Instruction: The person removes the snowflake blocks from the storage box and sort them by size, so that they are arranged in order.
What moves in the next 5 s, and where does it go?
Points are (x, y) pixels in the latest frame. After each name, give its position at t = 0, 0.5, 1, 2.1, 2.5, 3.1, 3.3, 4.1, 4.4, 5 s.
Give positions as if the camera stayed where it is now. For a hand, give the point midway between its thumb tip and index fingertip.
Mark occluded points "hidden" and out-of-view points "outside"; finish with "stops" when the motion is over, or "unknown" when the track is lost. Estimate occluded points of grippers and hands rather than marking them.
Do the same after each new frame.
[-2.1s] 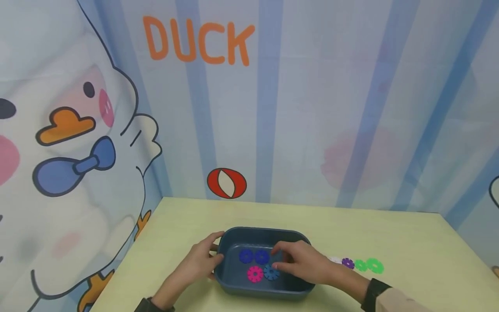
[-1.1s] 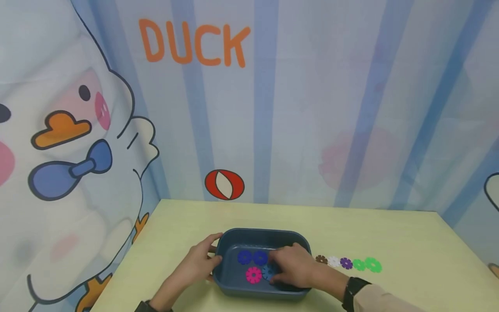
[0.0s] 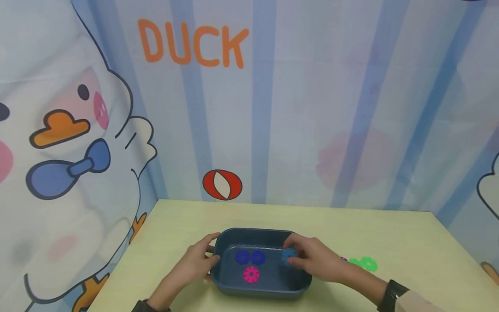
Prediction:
light blue snowflake block: (289, 257) (307, 253) (318, 256) (346, 250) (360, 250) (379, 257) (383, 258) (385, 264) stops
right hand: (281, 248) (298, 243) (308, 244) (333, 239) (348, 240) (366, 246) (370, 247) (373, 253) (369, 250) (332, 243)

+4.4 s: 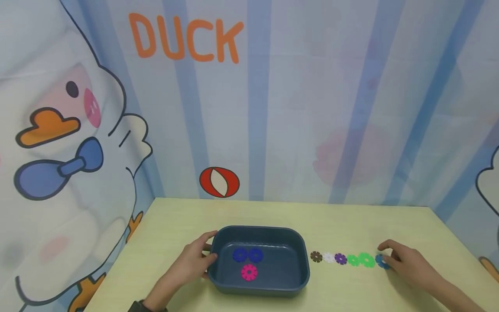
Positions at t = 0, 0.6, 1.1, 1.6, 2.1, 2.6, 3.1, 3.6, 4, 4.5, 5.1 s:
pink snowflake block: (249, 272) (249, 272) (249, 272) (249, 272) (249, 272) (249, 272) (249, 272) (249, 272) (248, 273) (251, 271) (266, 261)
right hand: (368, 246) (330, 240) (302, 242) (279, 247) (264, 251) (254, 253) (251, 257) (251, 258) (246, 262) (249, 264) (260, 254)

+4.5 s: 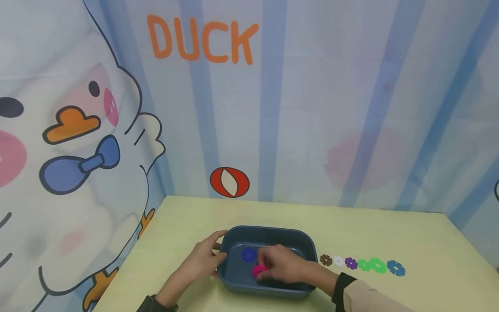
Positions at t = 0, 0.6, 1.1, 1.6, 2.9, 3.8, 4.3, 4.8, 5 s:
pink snowflake block: (260, 271) (275, 263) (289, 257) (297, 255) (312, 255) (326, 259) (339, 257) (361, 257) (368, 258)
right hand: (258, 264) (269, 255) (283, 249) (291, 247) (305, 246) (318, 248) (330, 246) (350, 245) (356, 245)

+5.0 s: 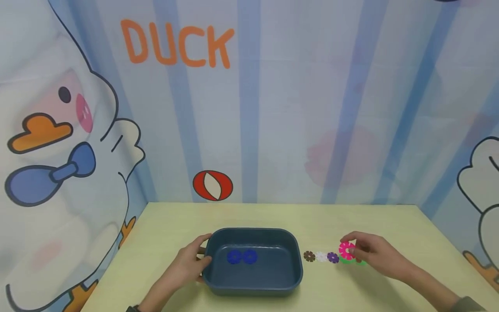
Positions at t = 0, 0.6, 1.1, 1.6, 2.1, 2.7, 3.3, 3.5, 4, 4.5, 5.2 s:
pink snowflake block: (347, 250) (366, 250) (378, 251) (388, 253) (391, 259) stops
right hand: (336, 239) (354, 240) (367, 240) (376, 243) (378, 246) (375, 242) (331, 224) (311, 223) (276, 227) (252, 238) (248, 251)

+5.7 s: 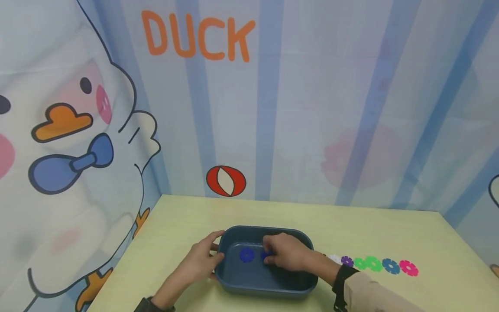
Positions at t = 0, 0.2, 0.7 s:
dark blue snowflake block: (266, 256) (269, 247) (304, 239)
right hand: (264, 249) (266, 242) (300, 230)

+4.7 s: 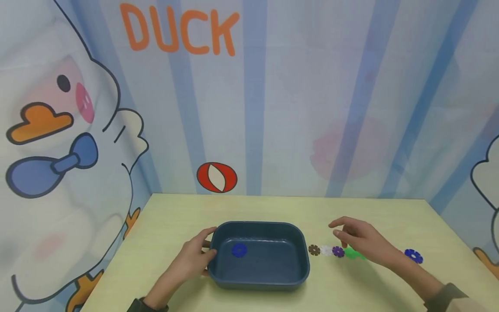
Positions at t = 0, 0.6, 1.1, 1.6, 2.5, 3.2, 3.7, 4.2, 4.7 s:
dark blue snowflake block: (239, 250) (239, 250) (239, 250) (239, 250) (245, 252) (271, 237) (294, 233) (321, 232) (347, 238)
right hand: (324, 224) (284, 219) (261, 229) (243, 238) (244, 247) (265, 230) (287, 224) (312, 224) (335, 227)

